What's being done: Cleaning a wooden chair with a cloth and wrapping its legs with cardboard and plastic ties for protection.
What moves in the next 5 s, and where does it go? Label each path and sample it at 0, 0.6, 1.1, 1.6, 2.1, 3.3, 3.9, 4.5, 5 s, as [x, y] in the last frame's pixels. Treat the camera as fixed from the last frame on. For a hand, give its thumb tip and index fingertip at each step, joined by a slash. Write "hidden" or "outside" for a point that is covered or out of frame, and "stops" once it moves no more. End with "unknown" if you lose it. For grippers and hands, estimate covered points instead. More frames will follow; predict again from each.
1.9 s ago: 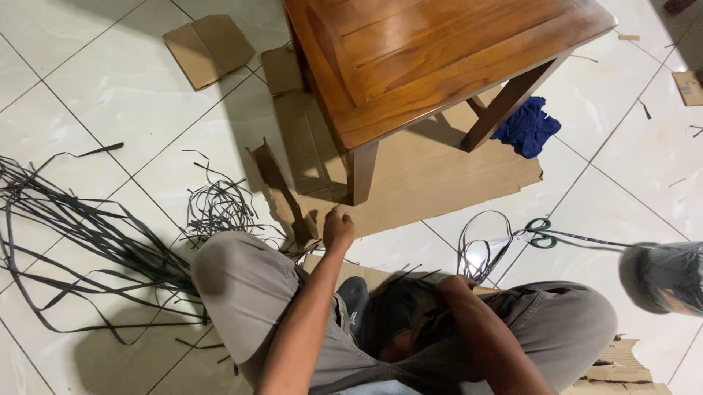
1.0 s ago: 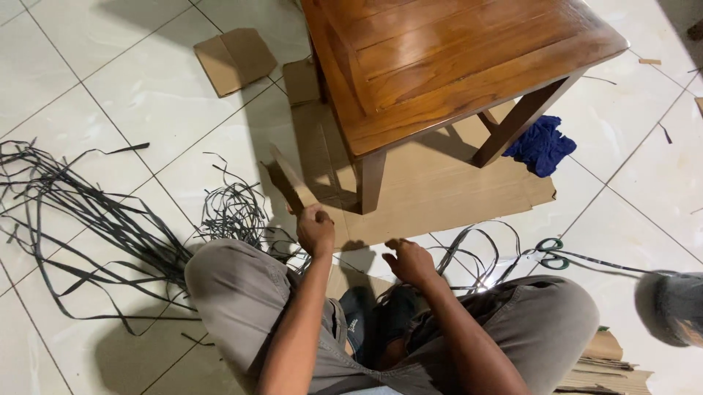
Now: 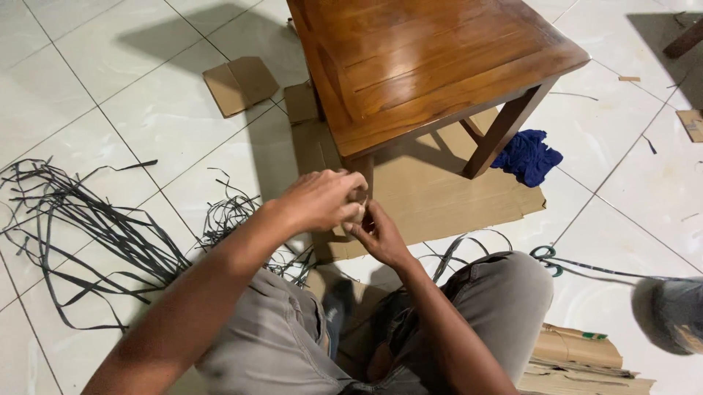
torn cardboard strip: [354, 211] [354, 199] [356, 194] [357, 198] [356, 192] [374, 210] [384, 209] [395, 209] [400, 205]
blue cloth: [528, 157] [528, 157] [528, 157] [528, 157] [528, 157] [528, 157] [557, 161] [572, 232] [565, 313]
left hand: [353, 206]/[353, 195] [349, 209]/[340, 178] [350, 192]/[351, 193] [343, 184]/[348, 189] [380, 184]/[369, 176] [370, 201]/[353, 182] unknown
right hand: [342, 226]/[354, 213] [355, 199]/[379, 185] [358, 194]/[380, 169] [352, 197]/[375, 169] [361, 206]/[376, 174] [521, 173]/[524, 171] [524, 169]/[551, 152] [573, 259]/[594, 245] [569, 332]/[601, 320]

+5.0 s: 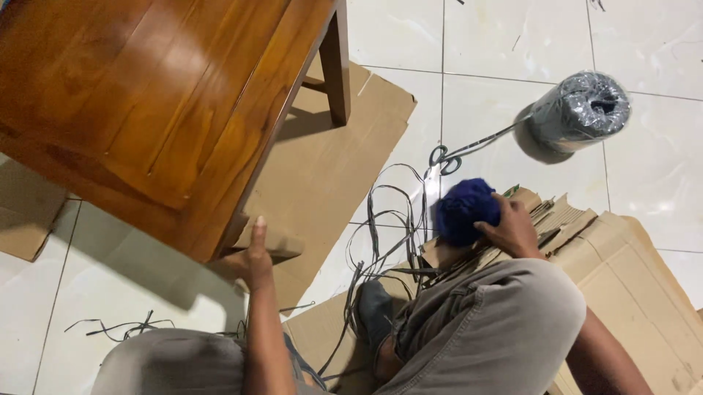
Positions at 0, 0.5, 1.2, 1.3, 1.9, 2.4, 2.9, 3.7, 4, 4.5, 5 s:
blue cloth: [467, 212] [460, 225] stops
looped bunch of black plastic ties: [390, 225] [390, 225] [390, 225] [369, 233] [366, 231] [337, 264] [317, 259] [317, 249] [317, 248] [317, 253] [339, 262]
loose end of the plastic twine roll: [489, 138] [489, 138] [489, 138] [489, 138] [489, 138] [468, 176] [474, 169] [468, 158] [463, 144] [510, 116] [454, 143]
left hand: [264, 222]/[232, 218] [281, 223]/[235, 220] [280, 228]/[266, 233] [283, 226]/[252, 231] [344, 275]/[322, 270] [327, 282]/[332, 285] [306, 280]/[309, 283] [308, 272]/[319, 274] [310, 271]/[317, 273] [319, 274]/[313, 276] [345, 297]/[336, 290]
right hand: [479, 224]/[492, 195] [435, 211]/[434, 192] [378, 219]/[412, 207] [385, 225]/[424, 217] [363, 266]/[376, 258] [340, 318]/[338, 308] [381, 228]/[387, 233] [384, 253]/[382, 246] [413, 210]/[428, 213] [462, 169]/[500, 170] [377, 205]/[400, 184]

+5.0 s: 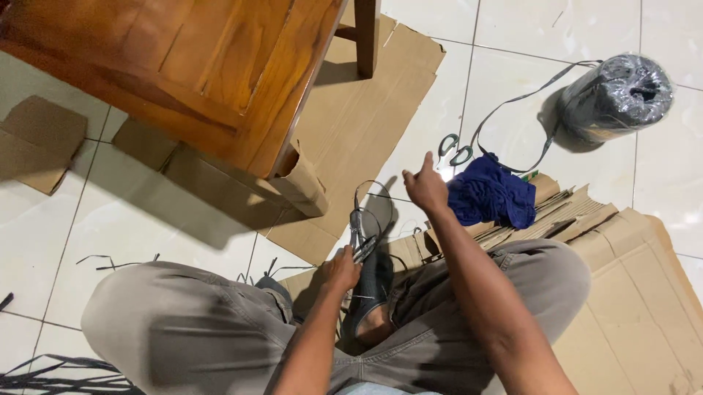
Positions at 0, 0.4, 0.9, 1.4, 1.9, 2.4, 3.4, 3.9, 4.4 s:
looped bunch of black plastic ties: [360, 225] [342, 218] [308, 217] [200, 246] [37, 327] [119, 312] [43, 369] outside outside
left hand: [359, 262]/[350, 255] [340, 246]/[338, 257] [292, 238]/[298, 244] [213, 242]/[236, 236] [76, 300]/[92, 295] [132, 299]/[153, 291] [116, 321]/[149, 313] outside outside
right hand: [405, 173]/[430, 156] [364, 219]/[371, 217] [324, 256]/[324, 232] [278, 282]/[271, 276] [242, 278]/[232, 264] [255, 316]/[264, 310] [131, 351]/[94, 356] outside [221, 323]/[219, 319]

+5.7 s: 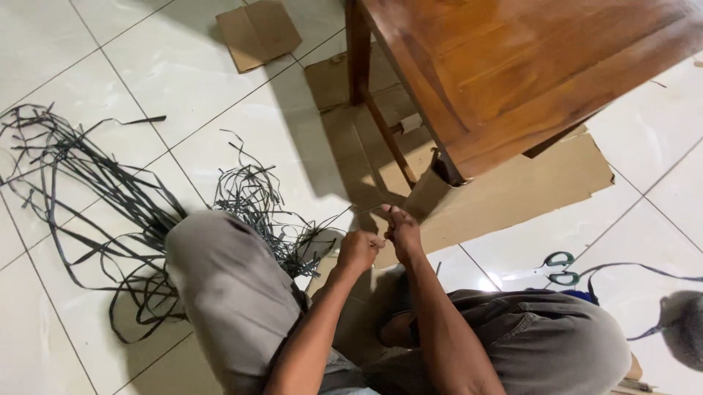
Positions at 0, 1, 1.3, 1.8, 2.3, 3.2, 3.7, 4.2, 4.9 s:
torn cardboard strip: [429, 193] [446, 187] [446, 190] [437, 207] [442, 195] [446, 200] [448, 197] [451, 193] [452, 187]
single thin black plastic tie: [379, 225] [464, 195] [471, 189] [477, 218] [459, 214] [445, 190] [438, 185] [441, 185] [451, 192]
left hand: [376, 247]/[383, 246] [460, 201]/[447, 163] [453, 200]/[446, 165] [454, 214]/[443, 183] [470, 198]/[428, 154] [438, 191]/[438, 176] [427, 183]/[429, 175] [433, 196]/[433, 194] [443, 199]/[443, 202]
right hand: [395, 209]/[384, 208] [474, 189]/[471, 185] [481, 179]/[473, 175] [473, 174]/[469, 182] [474, 168]/[463, 168] [451, 189]/[474, 170] [449, 189]/[469, 176] [448, 187]/[472, 169] [455, 203]/[453, 205]

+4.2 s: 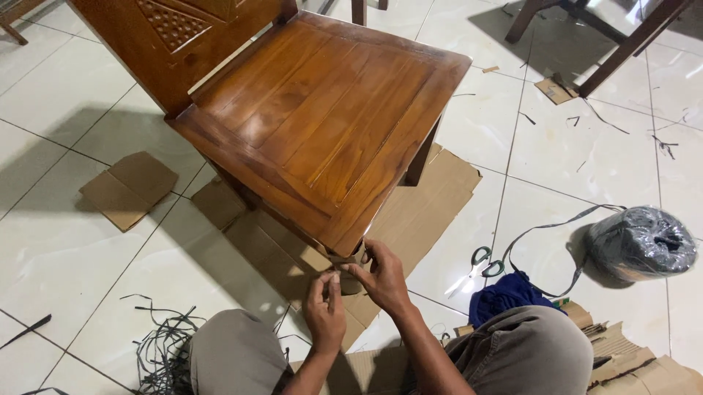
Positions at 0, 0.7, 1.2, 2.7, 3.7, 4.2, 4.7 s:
single thin black plastic tie: [339, 268] [350, 270] [348, 288] [357, 280] stops
left hand: [337, 281]/[339, 278] [348, 278]/[350, 280] [350, 280]/[352, 273] [354, 282]/[359, 283] stops
right hand: [345, 268]/[357, 241] [357, 280]/[356, 282] [343, 315]/[343, 312] [363, 289]/[366, 294] [357, 273]/[363, 273] [363, 288]/[364, 284] [369, 288]/[362, 271]

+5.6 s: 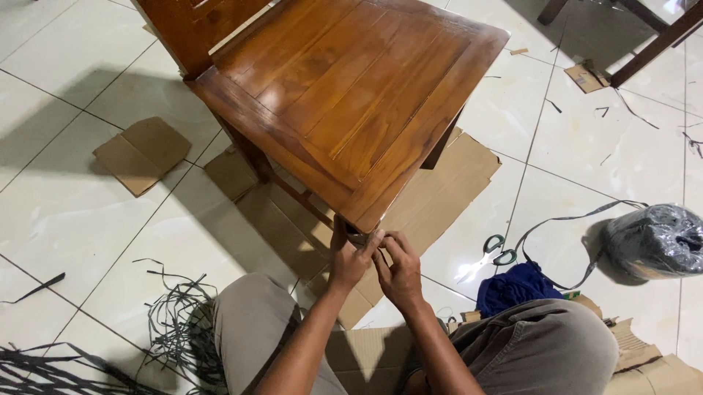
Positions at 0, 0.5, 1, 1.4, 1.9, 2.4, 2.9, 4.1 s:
left hand: [387, 236]/[359, 213] [382, 245]/[372, 223] [364, 233]/[362, 210] [349, 217]/[350, 210] [330, 202]/[338, 197] [340, 209]/[327, 193] [367, 251]/[363, 251] [357, 245]/[359, 247]
right hand: [370, 250]/[374, 252] [369, 248]/[377, 254] [378, 249]/[378, 252] [374, 247]/[374, 250] [378, 248]/[377, 246] [376, 252]/[376, 251] [379, 252]/[378, 256] [378, 232]/[381, 234]

